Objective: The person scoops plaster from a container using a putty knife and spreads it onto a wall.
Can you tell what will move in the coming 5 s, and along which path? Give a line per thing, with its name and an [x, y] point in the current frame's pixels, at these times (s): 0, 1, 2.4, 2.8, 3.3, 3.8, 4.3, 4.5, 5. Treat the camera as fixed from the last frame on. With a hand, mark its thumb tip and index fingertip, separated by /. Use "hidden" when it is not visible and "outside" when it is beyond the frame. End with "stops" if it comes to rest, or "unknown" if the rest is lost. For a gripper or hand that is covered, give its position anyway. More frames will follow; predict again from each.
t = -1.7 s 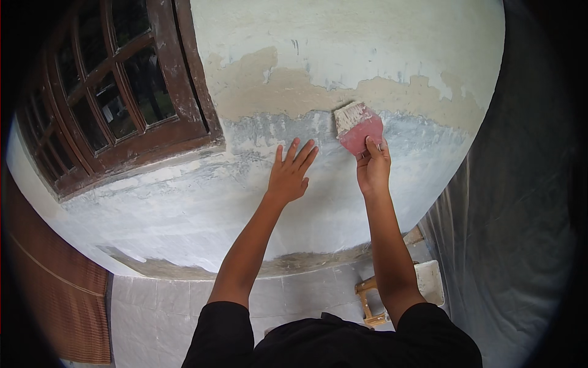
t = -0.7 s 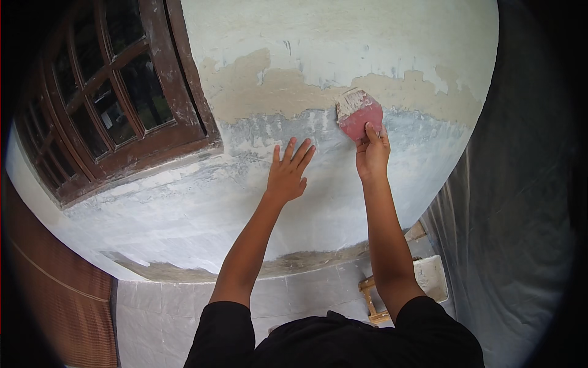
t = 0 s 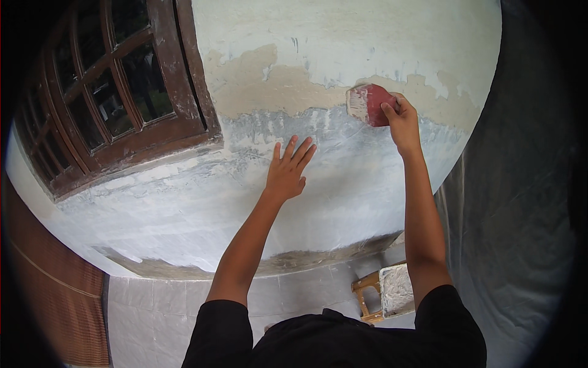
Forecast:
red plastic putty knife: [370, 105] [361, 106] [373, 108] [372, 105] [367, 100] [346, 79] [344, 71] [346, 69] [351, 71]
right hand: [382, 104]/[379, 94] [377, 104]/[374, 94] [383, 108]/[383, 98] [383, 103]/[383, 94] [382, 99]/[381, 91] [357, 68]/[349, 59] [352, 59]/[344, 51] [354, 57]/[345, 48] [359, 60]/[349, 52]

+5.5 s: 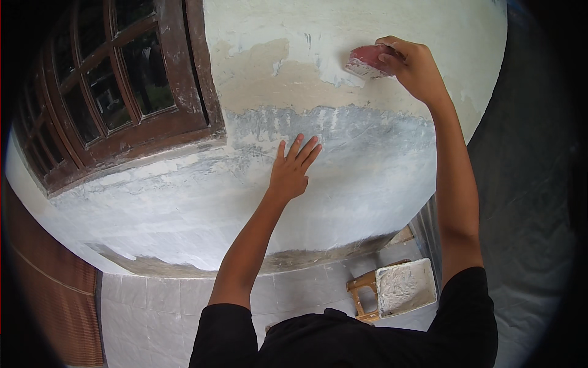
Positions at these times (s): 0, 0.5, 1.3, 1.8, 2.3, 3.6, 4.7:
red plastic putty knife: [371, 62] [372, 118] [355, 124] [369, 129] [365, 102] [374, 81] [392, 91]
right hand: [383, 59]/[377, 49] [377, 140]/[370, 120] [345, 145]/[343, 126] [366, 151]/[368, 132] [383, 101]/[379, 87] [385, 74]/[378, 62] [401, 87]/[396, 76]

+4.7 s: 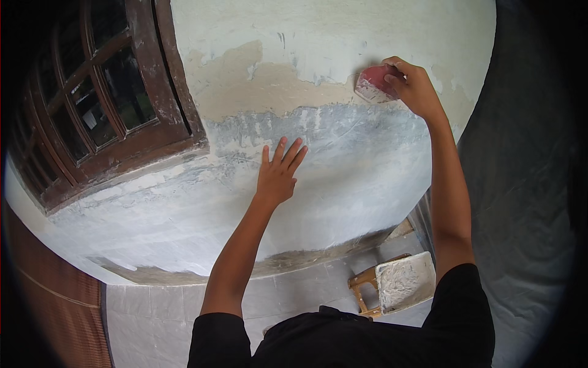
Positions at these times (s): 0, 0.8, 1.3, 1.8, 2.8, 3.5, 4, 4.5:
red plastic putty knife: [378, 84] [372, 93] [385, 103] [349, 118] [395, 212] [398, 296] [387, 304] [384, 301]
left hand: [294, 180]/[304, 148] [294, 180]/[304, 147] [293, 180]/[303, 149] [292, 181]/[304, 149] [299, 191]/[315, 166] [358, 297]/[364, 289] [366, 305]/[363, 301] [372, 292]/[367, 296]
right hand: [387, 79]/[381, 68] [384, 86]/[380, 77] [394, 121]/[395, 105] [345, 142]/[342, 121] [395, 224]/[400, 217] [402, 302]/[404, 298] [388, 312]/[391, 305] [374, 307]/[381, 298]

